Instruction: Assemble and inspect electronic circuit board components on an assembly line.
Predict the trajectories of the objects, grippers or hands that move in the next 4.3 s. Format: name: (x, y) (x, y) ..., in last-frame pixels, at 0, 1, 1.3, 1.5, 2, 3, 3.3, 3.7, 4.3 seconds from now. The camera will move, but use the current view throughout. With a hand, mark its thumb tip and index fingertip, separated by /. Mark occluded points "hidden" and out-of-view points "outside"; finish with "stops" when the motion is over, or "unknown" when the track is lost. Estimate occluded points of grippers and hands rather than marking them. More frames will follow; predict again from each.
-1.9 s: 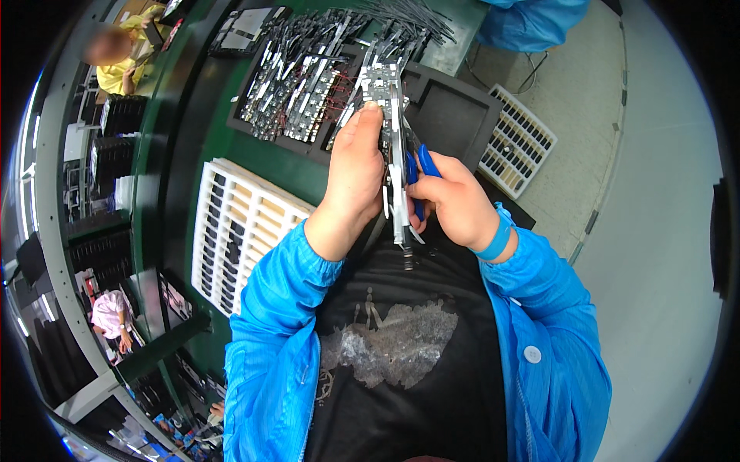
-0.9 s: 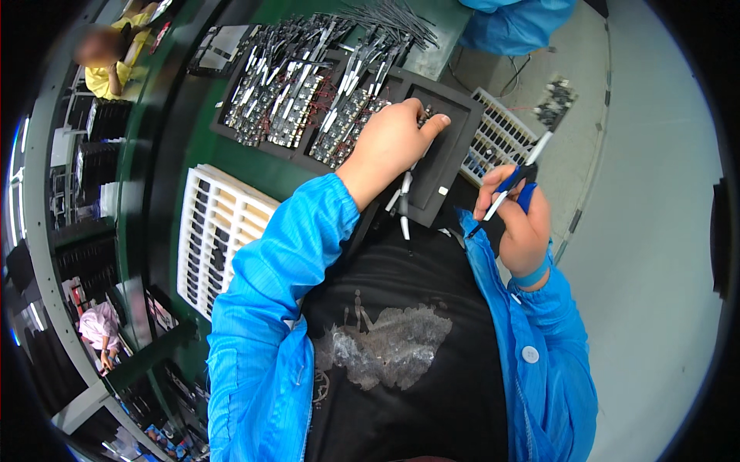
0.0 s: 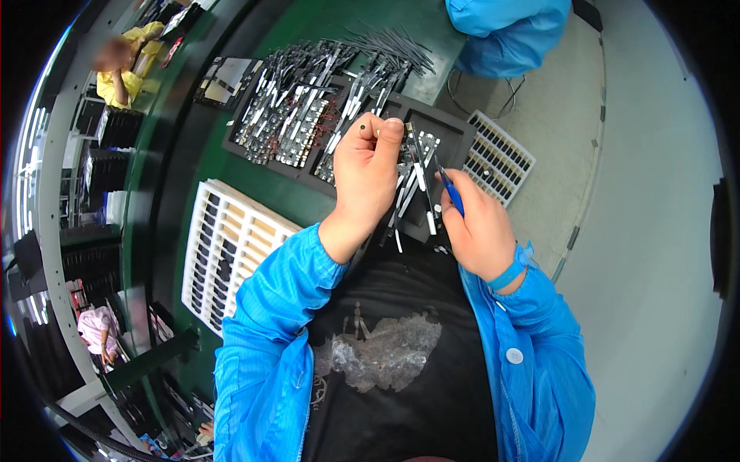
blue-handled snips: (452, 192) (437, 185) (437, 184) (439, 183) (432, 190) (469, 106) (406, 28) (420, 75) (420, 130)
bunch of small circuit boards with black and white strips: (419, 171) (415, 176) (415, 176) (417, 177) (410, 177) (392, 205) (394, 214) (402, 211) (412, 177)
left hand: (399, 120)/(394, 149) (396, 129)/(388, 155) (399, 130)/(391, 156) (396, 126)/(395, 153) (399, 116)/(408, 144) (429, 155)/(413, 127) (416, 193)/(391, 177) (428, 196)/(398, 181) (426, 203)/(410, 175)
right hand: (450, 208)/(446, 181) (440, 200)/(436, 165) (438, 200)/(435, 170) (440, 198)/(439, 174) (431, 211)/(412, 199) (467, 119)/(450, 111) (409, 43)/(415, 46) (419, 82)/(423, 76) (428, 147)/(427, 129)

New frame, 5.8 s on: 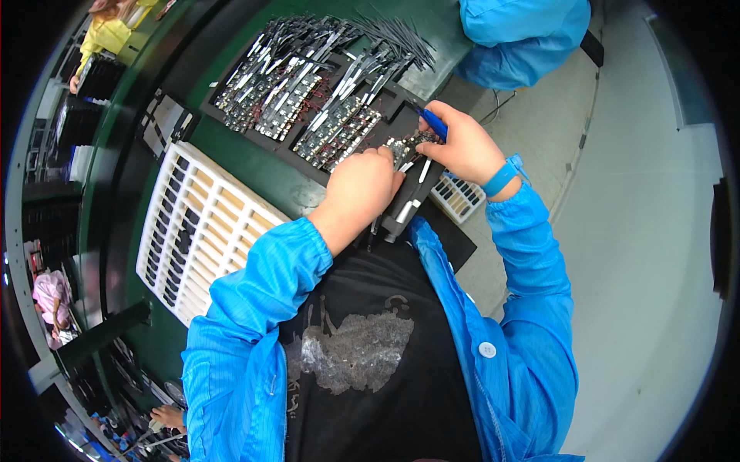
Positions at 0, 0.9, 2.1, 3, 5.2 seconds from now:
blue-handled snips: (431, 120) (447, 116) (427, 126) hidden hidden
bunch of small circuit boards with black and white strips: (395, 162) (403, 155) (375, 158) (302, 168) (316, 195)
bunch of small circuit boards with black and white strips: (424, 165) (425, 150) (382, 158) (373, 186) hidden
left hand: (399, 176)/(379, 165) (424, 161)/(432, 186) (389, 164)/(384, 202) (305, 147)/(324, 175) (309, 181)/(335, 195)
right hand: (423, 147)/(428, 126) (422, 148)/(429, 128) (395, 143)/(400, 116) (393, 160)/(404, 145) (356, 227)/(370, 199)

